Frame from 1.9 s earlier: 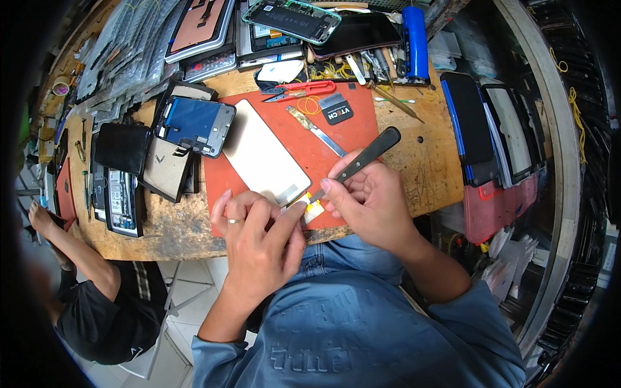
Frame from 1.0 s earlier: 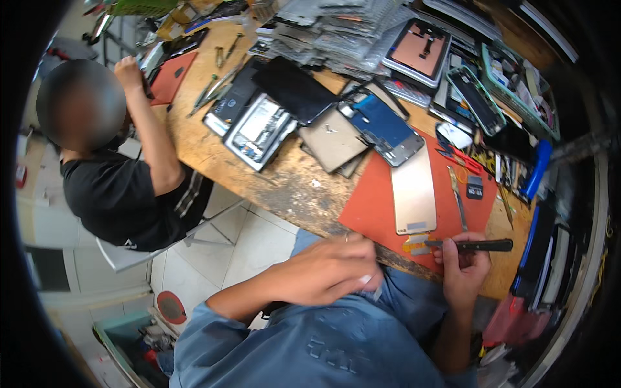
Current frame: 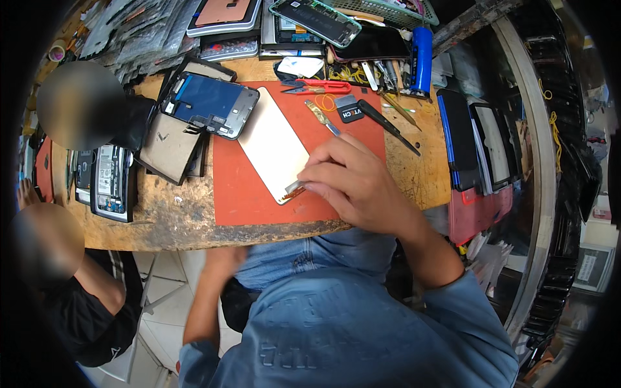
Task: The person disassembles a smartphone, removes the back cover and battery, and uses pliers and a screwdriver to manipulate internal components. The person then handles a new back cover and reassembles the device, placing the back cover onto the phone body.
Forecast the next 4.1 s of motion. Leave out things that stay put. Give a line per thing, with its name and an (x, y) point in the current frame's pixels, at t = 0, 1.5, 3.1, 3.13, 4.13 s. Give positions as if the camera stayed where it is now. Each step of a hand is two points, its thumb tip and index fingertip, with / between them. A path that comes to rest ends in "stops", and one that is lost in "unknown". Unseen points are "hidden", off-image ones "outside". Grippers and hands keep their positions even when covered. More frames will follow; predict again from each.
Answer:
left hand: (237, 244)/(238, 235) (275, 233)/(282, 209) (291, 232)/(293, 199) (291, 232)/(292, 200) (292, 225)/(291, 192)
right hand: (314, 185)/(308, 176) (298, 168)/(296, 165) (298, 172)/(297, 169) (298, 172)/(298, 170) (302, 220)/(287, 171)

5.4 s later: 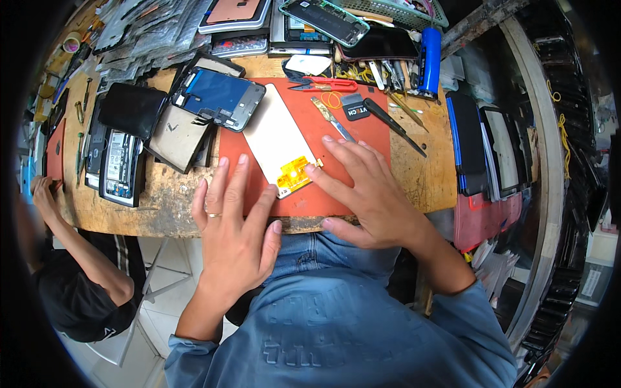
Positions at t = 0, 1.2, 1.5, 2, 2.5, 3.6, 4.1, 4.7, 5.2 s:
white display panel with yellow flex cable: (278, 140) (279, 138) (278, 138) (285, 139) (287, 135) (59, 151) stops
left hand: (275, 226)/(269, 182) (291, 226)/(290, 183) (285, 224)/(273, 181) (309, 220)/(297, 174) (295, 215)/(292, 184) (56, 152)/(58, 149) (130, 206)/(138, 200) (214, 197)/(215, 192) (221, 207)/(220, 200)
right hand: (327, 221)/(313, 168) (312, 231)/(304, 174) (307, 220)/(304, 158) (327, 181)/(344, 128) (328, 136)/(341, 143) (325, 198)/(323, 191) (309, 205)/(313, 197) (322, 94)/(324, 84) (335, 47)/(344, 20)

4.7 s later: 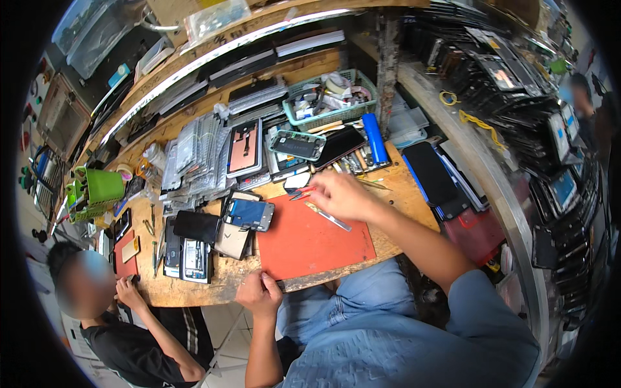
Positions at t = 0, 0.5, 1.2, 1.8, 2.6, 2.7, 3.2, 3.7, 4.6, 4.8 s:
opened mint-green phone body: (297, 145) (299, 143) (301, 244) stops
black smartphone in a case: (339, 146) (339, 146) (339, 146) (339, 146) (334, 144) (327, 141) (337, 137) (327, 147) (333, 139) (333, 143)
left hand: (263, 275)/(264, 273) (268, 280)/(267, 277) (273, 276)/(272, 274) (211, 244)/(203, 237) (257, 268)/(258, 267) (258, 270)/(258, 270) (267, 265)/(265, 266) stops
right hand: (313, 196)/(314, 189) (316, 158)/(317, 134) (331, 259)/(321, 229) (325, 259)/(321, 224) (349, 154)/(327, 132) (343, 152)/(323, 133) (354, 152)/(338, 126) (339, 157)/(326, 136) (339, 154)/(339, 119) (335, 158)/(339, 123)

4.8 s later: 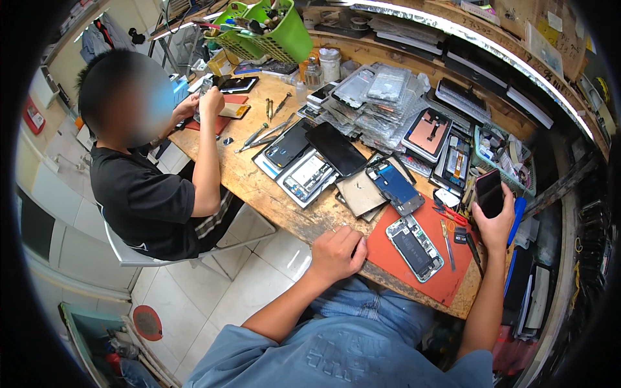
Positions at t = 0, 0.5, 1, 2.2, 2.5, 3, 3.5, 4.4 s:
opened mint-green phone body: (414, 248) (414, 248) (414, 248) (414, 248) (414, 248) (421, 243) (424, 236) (424, 236)
black smartphone in a case: (490, 195) (476, 199) (469, 203) (464, 203) (464, 202) (464, 203) (462, 203) (494, 205)
left hand: (361, 239)/(360, 241) (363, 239)/(360, 240) (361, 240)/(359, 241) (352, 237)/(352, 237) (397, 267)/(405, 249) (413, 276)/(407, 231) (375, 238)/(376, 230) (382, 241)/(377, 243)
right hand: (477, 205)/(501, 183) (465, 212)/(489, 187) (460, 216)/(482, 191) (449, 216)/(472, 191) (449, 215)/(471, 190) (448, 216)/(470, 192) (448, 216)/(469, 192) (479, 214)/(502, 195)

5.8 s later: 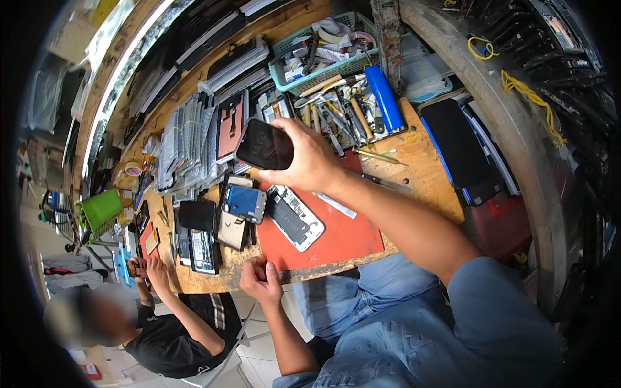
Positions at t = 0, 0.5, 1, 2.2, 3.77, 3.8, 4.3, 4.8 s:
black smartphone in a case: (267, 146) (289, 124) (263, 166) (274, 164) (283, 164) (283, 164) (275, 162) (258, 161)
left hand: (263, 263)/(261, 266) (260, 133)/(276, 152) (223, 148)/(246, 140) (233, 148)/(257, 148) (241, 147)/(264, 151) (242, 147)/(265, 152) (230, 146)/(254, 145) (214, 149)/(236, 141)
right hand: (262, 173)/(274, 122) (283, 151)/(300, 101) (297, 183)/(276, 134) (298, 174)/(282, 145) (290, 153)/(293, 153) (293, 152)/(293, 152) (295, 162)/(286, 151) (298, 186)/(273, 151)

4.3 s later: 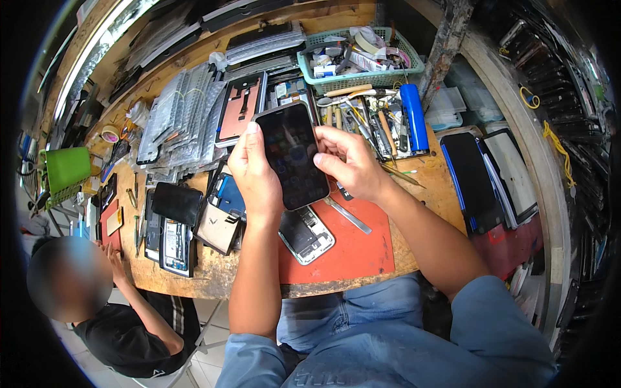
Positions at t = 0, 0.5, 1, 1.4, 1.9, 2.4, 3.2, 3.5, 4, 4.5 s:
black smartphone in a case: (293, 156) (274, 151) (295, 156) (304, 159) (278, 153) (277, 153) (281, 154) (290, 157) (292, 158) (297, 161)
left hand: (247, 125)/(274, 131) (225, 123)/(253, 121) (256, 126)/(279, 137) (268, 125)/(289, 139) (231, 121)/(260, 125) (230, 121)/(256, 123) (240, 122)/(263, 128) (252, 121)/(274, 127) (253, 124)/(273, 132) (255, 128)/(276, 138)
right hand: (314, 161)/(305, 147) (312, 188)/(291, 144) (318, 156)/(311, 143) (317, 147)/(317, 145) (312, 190)/(297, 133) (314, 190)/(295, 130) (308, 171)/(295, 128) (320, 158)/(310, 101) (324, 163)/(308, 104) (317, 148)/(315, 108)

